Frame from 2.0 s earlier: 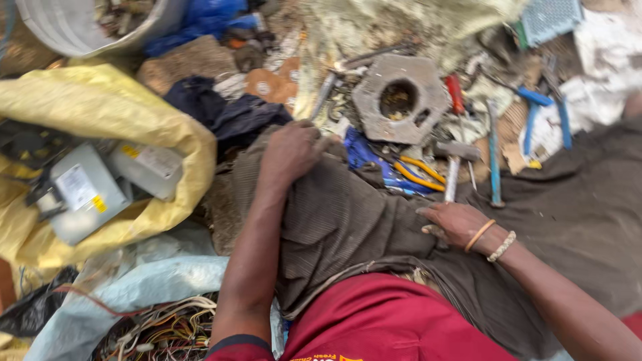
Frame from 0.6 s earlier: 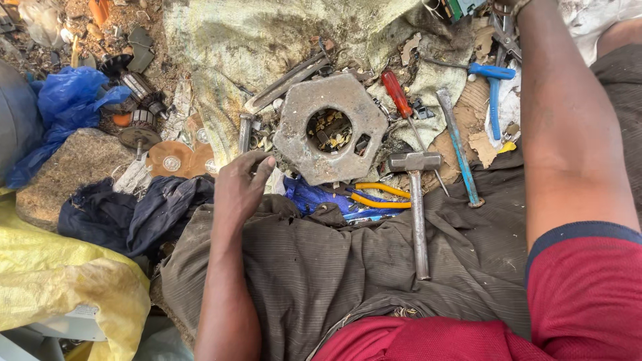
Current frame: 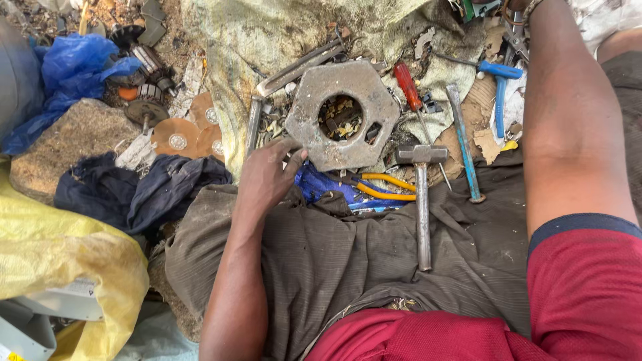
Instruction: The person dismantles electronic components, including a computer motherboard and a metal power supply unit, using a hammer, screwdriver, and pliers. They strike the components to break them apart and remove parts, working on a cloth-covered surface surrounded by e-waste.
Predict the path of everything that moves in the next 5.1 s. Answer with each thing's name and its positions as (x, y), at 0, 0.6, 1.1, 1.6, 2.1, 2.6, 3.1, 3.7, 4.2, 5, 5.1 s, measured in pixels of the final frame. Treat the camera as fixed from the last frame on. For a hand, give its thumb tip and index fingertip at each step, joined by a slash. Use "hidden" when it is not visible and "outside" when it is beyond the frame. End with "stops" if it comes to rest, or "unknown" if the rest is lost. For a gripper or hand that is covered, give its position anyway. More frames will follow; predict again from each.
hard drive with perforated metal bracket: hidden (472, 54) (392, 276) (391, 258) (400, 255) (372, 182) (353, 162) (359, 182) (357, 184) (372, 179) (371, 178)
steel hammer: (422, 199) (422, 199) (422, 199) (422, 199) (422, 199) (422, 199) (422, 199) (440, 195) (391, 203) (416, 245) (399, 242)
left hand: (306, 153)/(299, 149) (303, 146)/(295, 140) (355, 178)/(349, 152) (353, 197)/(336, 163) (356, 210)/(328, 167) (340, 178)/(325, 118) (343, 170)/(317, 110) (352, 174)/(345, 116) (356, 170)/(351, 121) (340, 185)/(343, 122) (344, 191)/(341, 123)

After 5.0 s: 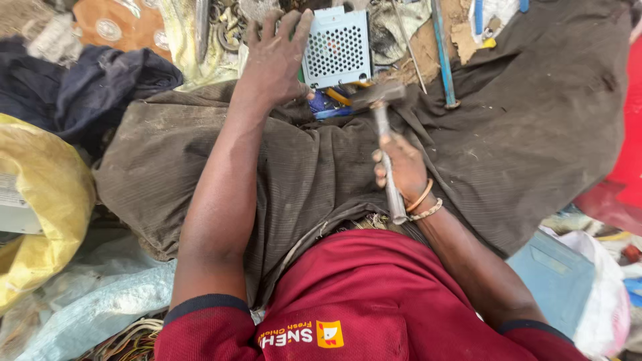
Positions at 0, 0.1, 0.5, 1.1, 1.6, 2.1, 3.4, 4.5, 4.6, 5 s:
hard drive with perforated metal bracket: (336, 50) (334, 50) (337, 47) (344, 47) (349, 48) (351, 49) (351, 55) (352, 56) (353, 65) (344, 63)
steel hammer: (385, 142) (368, 141) (356, 143) stops
red-handled screwdriver: (403, 35) (403, 35) outside outside outside outside hidden (303, 1) outside outside
left hand: (307, 94)/(306, 12) (311, 100)/(303, 14) (329, 98)/(323, 9) (339, 77)/(326, 2) (339, 77)/(345, 3) (342, 78)/(346, 6) (335, 97)/(327, 7) (358, 63)/outside (372, 27)/outside (372, 17)/outside
right hand: (384, 138)/(378, 131) (378, 135)/(373, 127) outside outside outside outside unknown

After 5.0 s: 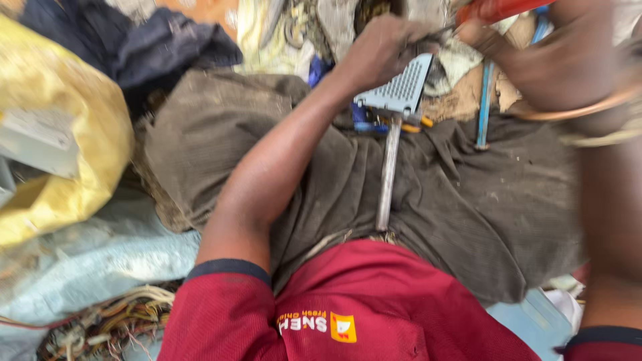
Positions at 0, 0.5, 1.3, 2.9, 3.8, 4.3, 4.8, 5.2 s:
red-handled screwdriver: (473, 13) (485, 11) (486, 21) (441, 16) (454, 15) (460, 14) (466, 12) (475, 11)
left hand: (439, 49)/(439, 33) (426, 51)/(420, 35) (393, 79)/(398, 34) (401, 97)/(406, 31) (405, 97)/(408, 30) (406, 59)/(412, 35) (397, 50)/(400, 40) (394, 44)/(399, 39)
right hand: (460, 57)/(474, 34) (445, 36)/(447, 31) (423, 39)/(445, 25) (487, 35)/(505, 25) unknown

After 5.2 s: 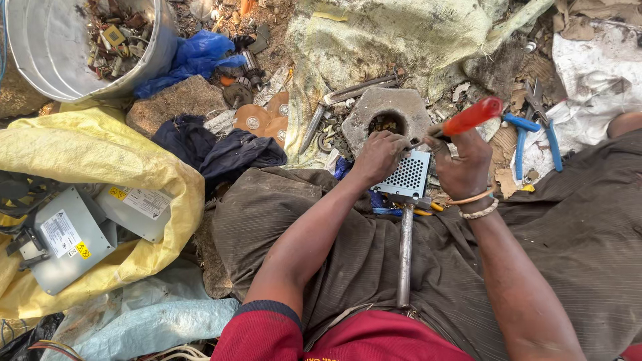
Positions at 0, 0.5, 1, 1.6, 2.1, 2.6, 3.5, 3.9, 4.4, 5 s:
red-handled screwdriver: (451, 127) (547, 194) (564, 212) outside (473, 233) (443, 240) (455, 240) stops
left hand: (404, 150)/(408, 146) (409, 144)/(402, 141) (138, 164)/(129, 169) (348, 179)/(342, 155) (380, 201)/(399, 143) unknown
right hand: (426, 137)/(430, 129) (490, 192)/(499, 184) (510, 201)/(518, 197) (567, 226)/(609, 212) (460, 232)/(462, 226) (437, 250)/(431, 228) (420, 193)/(420, 179) (420, 193)/(422, 184) (429, 194)/(424, 182) (427, 180)/(440, 156)

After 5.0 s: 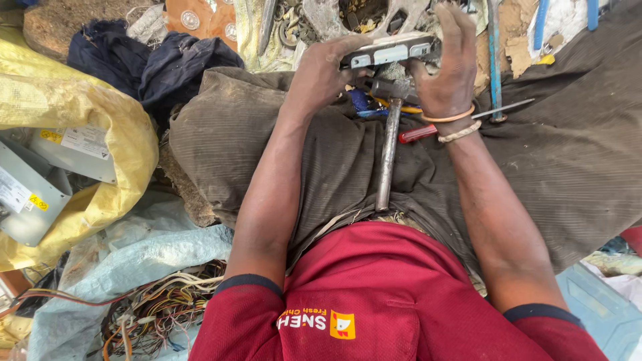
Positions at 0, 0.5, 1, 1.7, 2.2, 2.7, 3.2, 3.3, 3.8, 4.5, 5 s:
hard drive with perforated metal bracket: (389, 52) (387, 50) (389, 47) (378, 48) (359, 53) (311, 36) (337, 33) (338, 37) (338, 33) (331, 32) (323, 37)
steel hammer: (389, 140) (389, 140) (389, 140) (389, 140) (389, 140) (390, 138) (410, 126) (407, 113) (391, 61) (378, 68) (372, 72)
left hand: (367, 72)/(370, 40) (364, 70)/(365, 36) (365, 67)/(365, 35) (363, 56)/(361, 33) (337, 23)/(324, 45) (288, 15)/(266, 22) (335, 13)/(309, 15) (334, 14)/(306, 15) (336, 12)/(287, 7) (324, 19)/(289, 13) (327, 16)/(303, 14)
right hand: (416, 60)/(431, 21) (404, 56)/(428, 23) (404, 55)/(432, 19) (398, 56)/(395, 36) (416, 77)/(425, 56) (380, 132)/(407, 116) (401, 111)/(405, 101) (402, 113)/(421, 75) (389, 60)/(416, 21) (383, 51)/(397, 30) (368, 58)/(379, 42)

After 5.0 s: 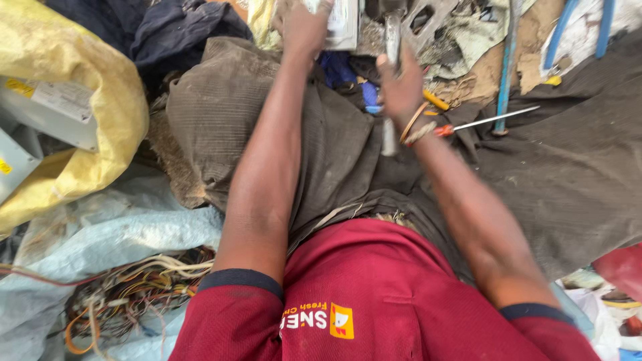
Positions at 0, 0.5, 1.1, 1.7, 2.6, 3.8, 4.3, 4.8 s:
hard drive with perforated metal bracket: (335, 20) outside outside (417, 26) (386, 21) hidden hidden (388, 21)
steel hammer: (391, 65) (399, 128) (387, 135) (387, 135) (387, 135) (436, 110) (439, 108) (443, 99)
left hand: outside (375, 11)/outside (398, 38)/outside (400, 64)/outside (393, 24)/outside unknown
right hand: (385, 50)/(397, 35) (398, 108)/(390, 114) (412, 76)/(417, 63) (413, 59)/(418, 58) (407, 33)/(409, 23) (423, 123)/(430, 97) (426, 118)/(438, 92) (426, 116)/(442, 87)

